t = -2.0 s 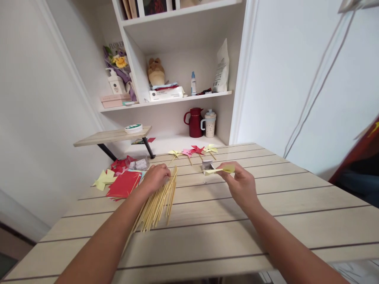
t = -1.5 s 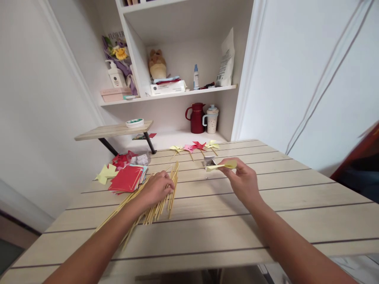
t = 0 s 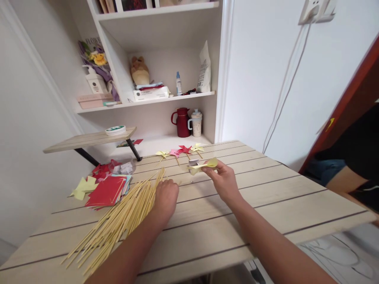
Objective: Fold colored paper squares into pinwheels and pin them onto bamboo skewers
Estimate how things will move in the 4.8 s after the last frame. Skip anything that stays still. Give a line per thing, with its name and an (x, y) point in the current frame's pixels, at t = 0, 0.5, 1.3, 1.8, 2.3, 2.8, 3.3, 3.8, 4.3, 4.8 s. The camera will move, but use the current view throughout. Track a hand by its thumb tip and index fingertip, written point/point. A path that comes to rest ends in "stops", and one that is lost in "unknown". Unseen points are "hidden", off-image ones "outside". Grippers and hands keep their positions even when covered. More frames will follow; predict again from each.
yellow paper pinwheel: (205, 164) (201, 164) (201, 164) (188, 193) (193, 191) (194, 190) stops
short bamboo skewer: (181, 185) (187, 189) (184, 183) (169, 193) (175, 185) (180, 185) (187, 188) stops
left hand: (170, 190)/(174, 192) (177, 194)/(179, 197) (179, 189)/(185, 194) (171, 179)/(178, 179) (175, 180)/(180, 188) (180, 183)/(187, 191) (185, 189)/(189, 198) (186, 191)/(193, 194) (185, 192)/(192, 190) (185, 192)/(191, 189)
right hand: (203, 167)/(202, 167) (199, 167)/(200, 168) (200, 167)/(200, 166) (191, 186)/(189, 189) (196, 184)/(194, 187) stops

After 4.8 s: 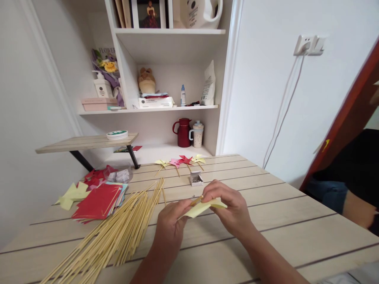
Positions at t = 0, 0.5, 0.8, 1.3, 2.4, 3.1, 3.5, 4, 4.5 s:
left hand: (190, 208)/(196, 204) (189, 209)/(195, 201) (189, 210)/(197, 202) (188, 203)/(192, 201) (191, 207)/(196, 212) (192, 210)/(199, 207) (192, 211)/(198, 206) (189, 210)/(197, 208) (189, 208)/(195, 210)

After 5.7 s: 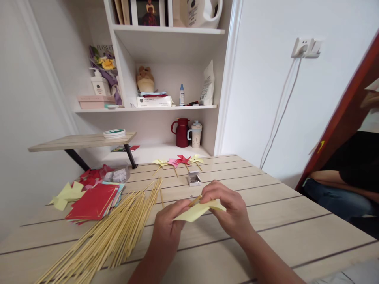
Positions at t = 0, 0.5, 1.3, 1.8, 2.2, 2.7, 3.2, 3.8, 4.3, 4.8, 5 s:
yellow paper pinwheel: (199, 209) (199, 210) (203, 207) (202, 208) (202, 209) (196, 197) (199, 196) (200, 196) (198, 196) (202, 203) (204, 206)
short bamboo skewer: (194, 202) (194, 203) (193, 203) (194, 204) (193, 206) hidden hidden hidden (188, 197) (192, 199) (193, 201)
left hand: (186, 211)/(193, 205) (186, 210)/(194, 206) (184, 209)/(191, 206) (184, 212)/(188, 206) (185, 213)/(188, 206) (182, 207)/(190, 204) (182, 205)/(186, 207) (183, 205)/(185, 199) (181, 203)/(183, 197) (185, 204)/(188, 201) (186, 205)/(189, 202)
right hand: (205, 200)/(202, 204) (204, 200)/(202, 205) (203, 201)/(201, 204) (204, 203)/(207, 196) (204, 202)/(201, 202) (200, 197)/(199, 197) (199, 198)/(198, 196) (198, 196)/(197, 187) (201, 195)/(202, 173) (203, 195)/(199, 190) (203, 196)/(200, 196)

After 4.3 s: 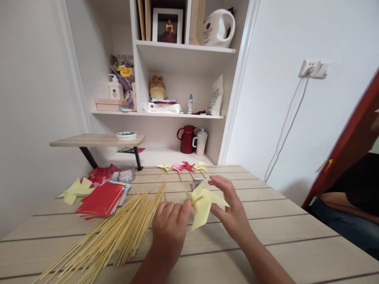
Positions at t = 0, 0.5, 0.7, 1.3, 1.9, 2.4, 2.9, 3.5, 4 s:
yellow paper pinwheel: (205, 202) (209, 209) (211, 212) (209, 211) (209, 209) (187, 188) (169, 185) (175, 180) (179, 173)
short bamboo skewer: (195, 202) (199, 205) (200, 206) (199, 206) (200, 205) (187, 211) (174, 218) (181, 215) (185, 201)
left hand: (188, 208)/(191, 202) (192, 208)/(195, 206) (193, 209)/(196, 207) (193, 210)/(196, 207) (192, 210)/(197, 208) (186, 196)/(190, 209) (174, 193)/(175, 195) (182, 196)/(183, 197) (180, 196)/(180, 194)
right hand: (207, 201)/(210, 180) (210, 202)/(207, 196) (210, 203)/(208, 202) (212, 203)/(207, 203) (210, 200)/(207, 201) (209, 192)/(216, 174) (181, 220)/(183, 230) (179, 227)/(183, 237) (187, 214)/(187, 225)

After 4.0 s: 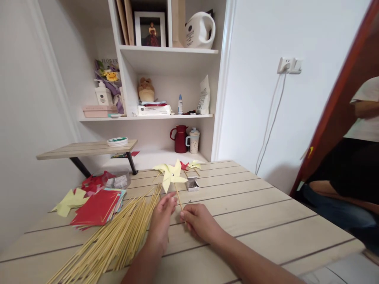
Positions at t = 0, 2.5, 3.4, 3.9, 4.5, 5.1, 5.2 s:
yellow paper pinwheel: (173, 174) (199, 164) (203, 165) stops
short bamboo skewer: (179, 200) hidden (212, 172) stops
left hand: (175, 196)/(175, 194) (204, 238)/(195, 244) (200, 232)/(203, 239) (196, 228)/(201, 233) (178, 226)/(180, 230) (132, 211)/(141, 209) (113, 204)/(120, 202)
right hand: (182, 213)/(184, 224) (202, 163)/(201, 160) (170, 176)/(163, 178) (167, 189)/(162, 191) (170, 185)/(166, 186) (176, 190)/(167, 189) (180, 194)/(172, 194)

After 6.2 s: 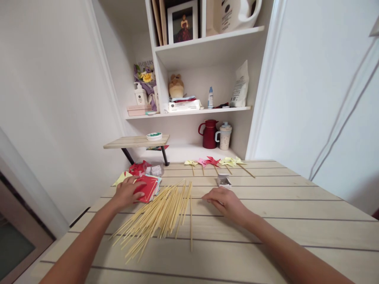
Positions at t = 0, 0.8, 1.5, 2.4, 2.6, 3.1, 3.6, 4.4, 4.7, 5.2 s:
red paper square: (146, 189) (147, 187) (147, 185) (194, 174) (216, 180) (219, 183) (217, 184) (213, 192) (210, 193) (196, 186)
yellow and red paper squares: hidden hidden hidden hidden hidden hidden hidden (198, 186) (202, 191) (209, 198)
left hand: (140, 193)/(144, 186) (143, 193)/(148, 188) (149, 190)/(151, 188) (193, 184)/(199, 182) (216, 196)/(222, 193) (194, 188)/(191, 178) (196, 191)/(193, 184) (195, 189)/(203, 195) (198, 189)/(198, 186) (188, 184)/(190, 182)
right hand: (210, 199)/(202, 201) (209, 199)/(202, 203) (209, 201)/(201, 205) (211, 186)/(198, 187) (218, 179)/(207, 184) (218, 178)/(213, 179) (218, 179)/(212, 181) (209, 188)/(206, 189) (207, 192)/(203, 191) (211, 186)/(205, 187)

